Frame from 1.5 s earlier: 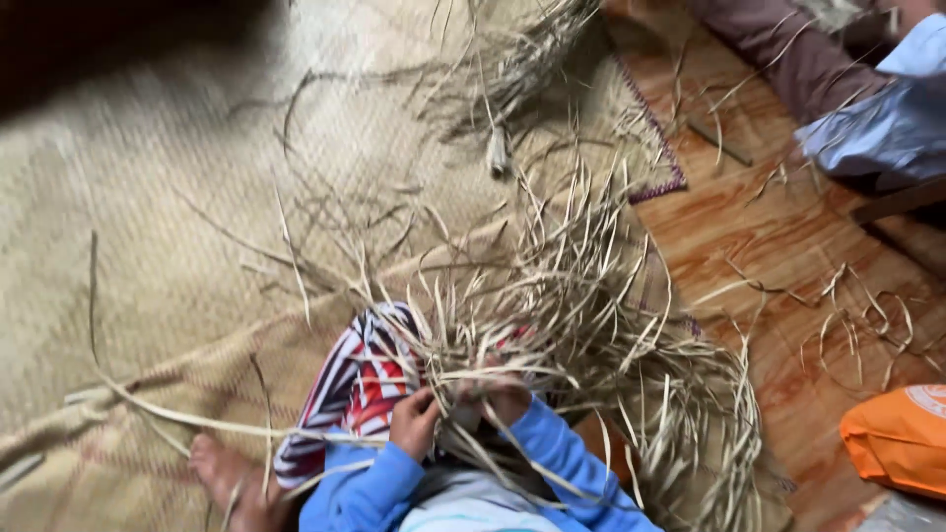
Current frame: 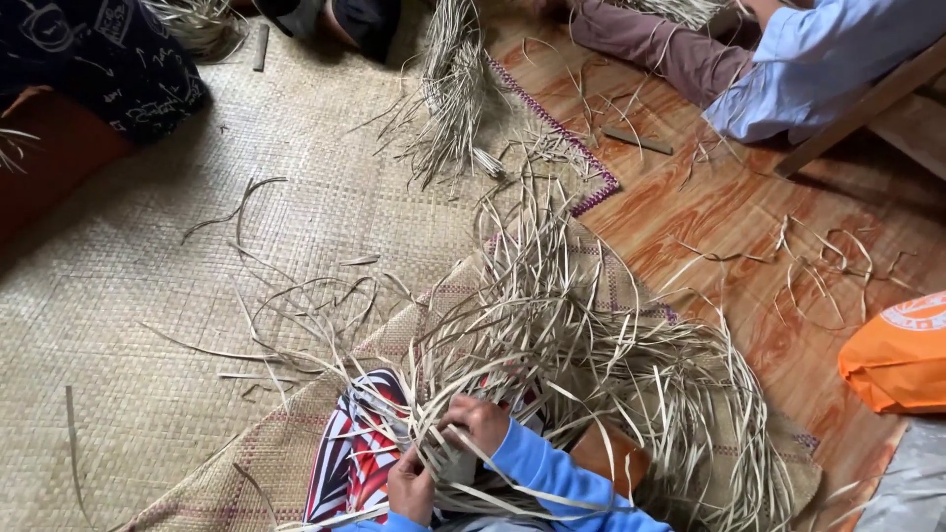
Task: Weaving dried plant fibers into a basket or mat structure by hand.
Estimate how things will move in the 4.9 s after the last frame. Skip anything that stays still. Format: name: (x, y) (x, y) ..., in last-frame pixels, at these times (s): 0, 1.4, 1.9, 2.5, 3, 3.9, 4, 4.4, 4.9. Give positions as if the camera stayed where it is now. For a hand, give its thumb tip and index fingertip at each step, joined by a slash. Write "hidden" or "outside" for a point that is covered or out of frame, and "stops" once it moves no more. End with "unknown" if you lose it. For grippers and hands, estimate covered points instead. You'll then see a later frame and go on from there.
partly woven fiber basket with long loose strands: (448, 446) (460, 455) (456, 452) (449, 440) (467, 436) stops
left hand: (437, 456)/(432, 436) (454, 453)/(455, 450) (452, 450)/(451, 442) (453, 444)/(455, 438) (458, 436)/(452, 444) (467, 430)/(456, 432) (441, 417)/(429, 427) (219, 421)/(217, 425) (462, 439)/(469, 447)
right hand: (439, 435)/(443, 425) (453, 435)/(453, 429) (461, 434)/(461, 427) (440, 493)/(449, 425) (478, 428)/(495, 433) (483, 488)/(484, 468) (493, 474)/(492, 468) (496, 482)/(496, 478) (496, 493)/(494, 481)

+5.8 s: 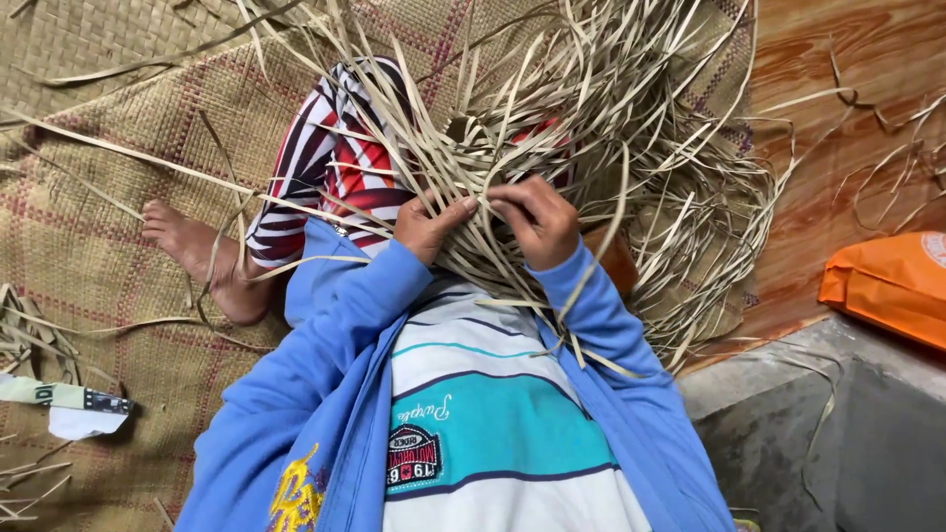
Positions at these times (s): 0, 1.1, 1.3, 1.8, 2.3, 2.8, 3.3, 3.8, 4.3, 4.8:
partly woven fiber basket with long loose strands: (476, 180) (462, 169) (453, 187) (462, 175) (458, 175) (461, 177) (456, 166) (462, 189) (456, 189) (455, 191)
left hand: (474, 204)/(467, 197) (473, 177)/(475, 191) (442, 195)/(447, 191) (162, 268)/(139, 237) (436, 208)/(428, 208) (157, 162)/(125, 162) (443, 208)/(436, 209) (452, 218)/(448, 223) (452, 217)/(448, 222) (442, 225)/(438, 226)
right hand: (497, 202)/(491, 195) (448, 265)/(472, 189) (469, 237)/(462, 191) (473, 225)/(461, 191) (487, 233)/(450, 194) (479, 235)/(458, 190) (464, 231)/(448, 198) (489, 227)/(487, 188) (502, 245)/(495, 233) (581, 197)/(581, 161)

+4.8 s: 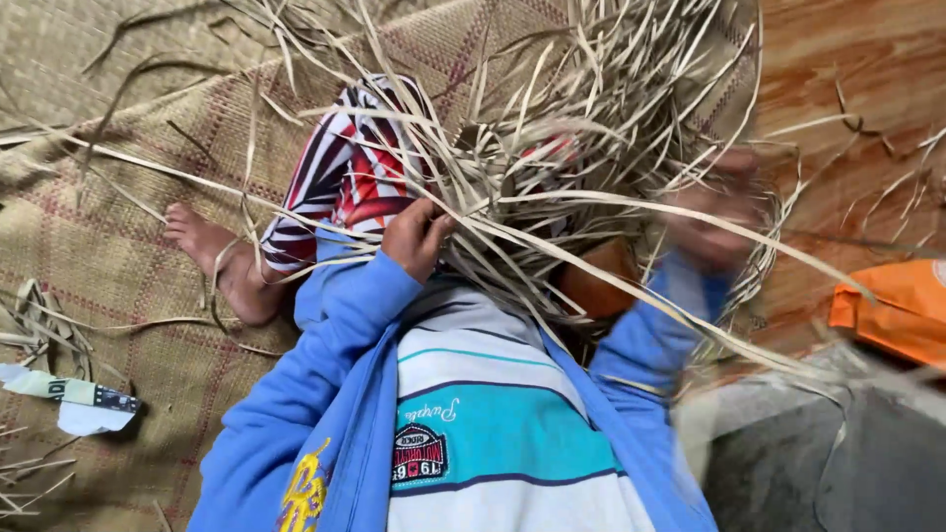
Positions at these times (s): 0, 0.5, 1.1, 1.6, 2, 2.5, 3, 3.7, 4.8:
partly woven fiber basket with long loose strands: (470, 185) (471, 189) (470, 191) (470, 189) (469, 197) (474, 197) (469, 211) (467, 213) (461, 217)
left hand: (455, 219)/(450, 220) (457, 217)/(457, 223) (463, 224)/(468, 220) (459, 220)/(465, 211) (469, 225)/(470, 231) (466, 232)/(467, 224) (458, 218)/(460, 225) (465, 221)/(466, 215) (463, 216)/(463, 216)
right hand: (594, 195)/(594, 161) (484, 214)/(485, 213) (472, 235)/(468, 227) (471, 218)/(479, 205) (489, 229)/(468, 212) (502, 255)/(482, 233) (485, 183)/(495, 177) (465, 197)/(477, 193) (492, 240)/(484, 213)

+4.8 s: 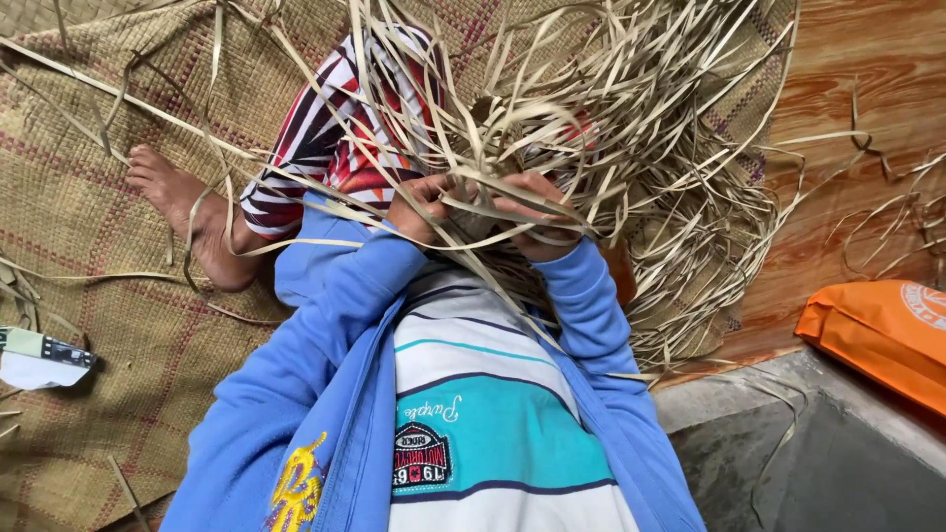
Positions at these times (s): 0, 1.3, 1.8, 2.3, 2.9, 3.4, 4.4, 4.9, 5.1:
partly woven fiber basket with long loose strands: (470, 195) (473, 200) (474, 198) (472, 201) (474, 200) (468, 194) (467, 192) (479, 181) (475, 168)
left hand: (469, 192)/(469, 192) (466, 199)/(473, 198) (466, 205)/(465, 190) (468, 206)/(460, 199) (472, 210)/(470, 187) (454, 199)/(456, 192) (468, 186)/(472, 183) (473, 202)/(474, 187) (457, 172)/(451, 167)
right hand: (503, 226)/(500, 198) (489, 173)/(480, 174) (504, 165)/(513, 169) (497, 173)/(503, 168) (491, 180)/(484, 175) (492, 195)/(502, 193) (483, 208)/(497, 203) (500, 201)/(510, 181) (782, 295)/(820, 281)

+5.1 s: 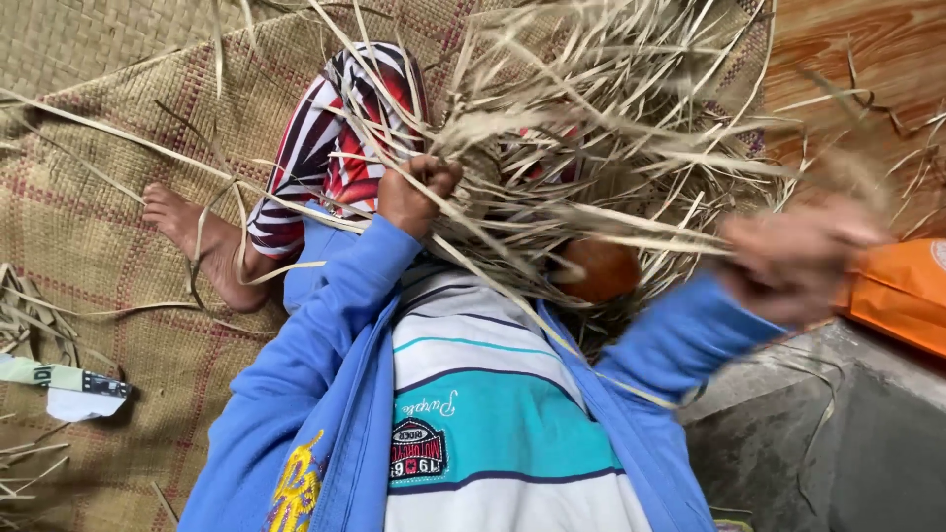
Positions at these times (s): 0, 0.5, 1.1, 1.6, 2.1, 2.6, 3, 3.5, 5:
partly woven fiber basket with long loose strands: (464, 174) (465, 176) (458, 183) (453, 156) (431, 138) (457, 116) (504, 131) (489, 157) (465, 140)
left hand: (451, 180)/(444, 177) (457, 172)/(452, 174) (466, 180)/(447, 178) (419, 94)/(402, 94) outside (422, 113)/(399, 133) (386, 142)/(366, 157) (447, 210)/(448, 208) (423, 164)/(425, 166)
right hand: (794, 269)/(829, 249) (830, 232)/(924, 300) (452, 239)/(488, 163) (418, 223)/(462, 159) (412, 214)/(450, 144) (438, 189)/(476, 117) (465, 187)/(511, 117) (465, 194)/(517, 124) (436, 126)/(444, 122)

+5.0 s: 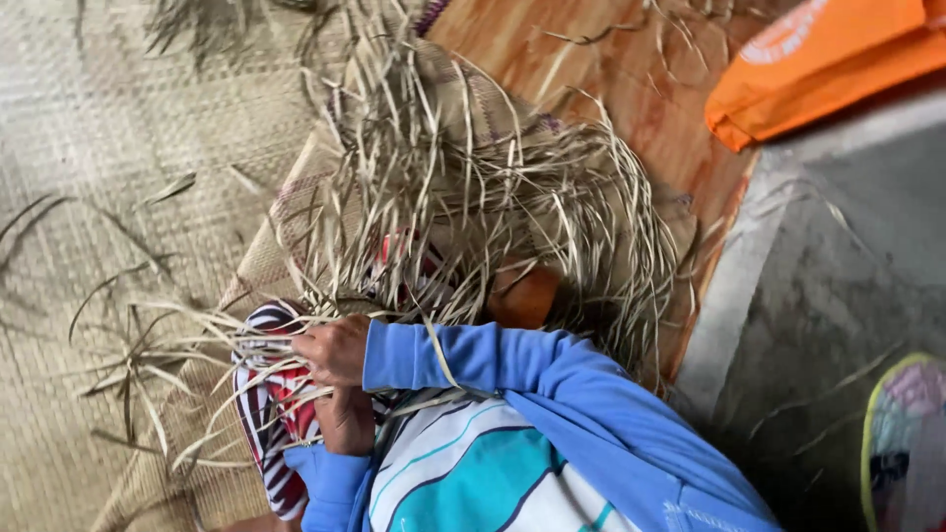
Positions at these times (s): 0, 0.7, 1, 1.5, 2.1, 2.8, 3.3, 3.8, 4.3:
partly woven fiber basket with long loose strands: (352, 337) (362, 334) (356, 332) (350, 318) (347, 325) (350, 313) (346, 301) (348, 300) (350, 311)
left hand: (347, 374)/(353, 371) (343, 385)/(342, 365) (345, 380)/(355, 368) (347, 375)/(356, 377) (355, 372)/(358, 365) (348, 360)/(346, 349) (354, 343)/(365, 349) (355, 348)/(366, 339) (378, 353)/(381, 346)
right hand: (320, 355)/(318, 351) (370, 383)/(368, 381) (358, 409)/(365, 391) (337, 380)/(338, 359) (338, 374)/(341, 363) (364, 353)/(365, 345) (366, 353)/(364, 341) (358, 355)/(356, 342) (364, 378)/(362, 356)

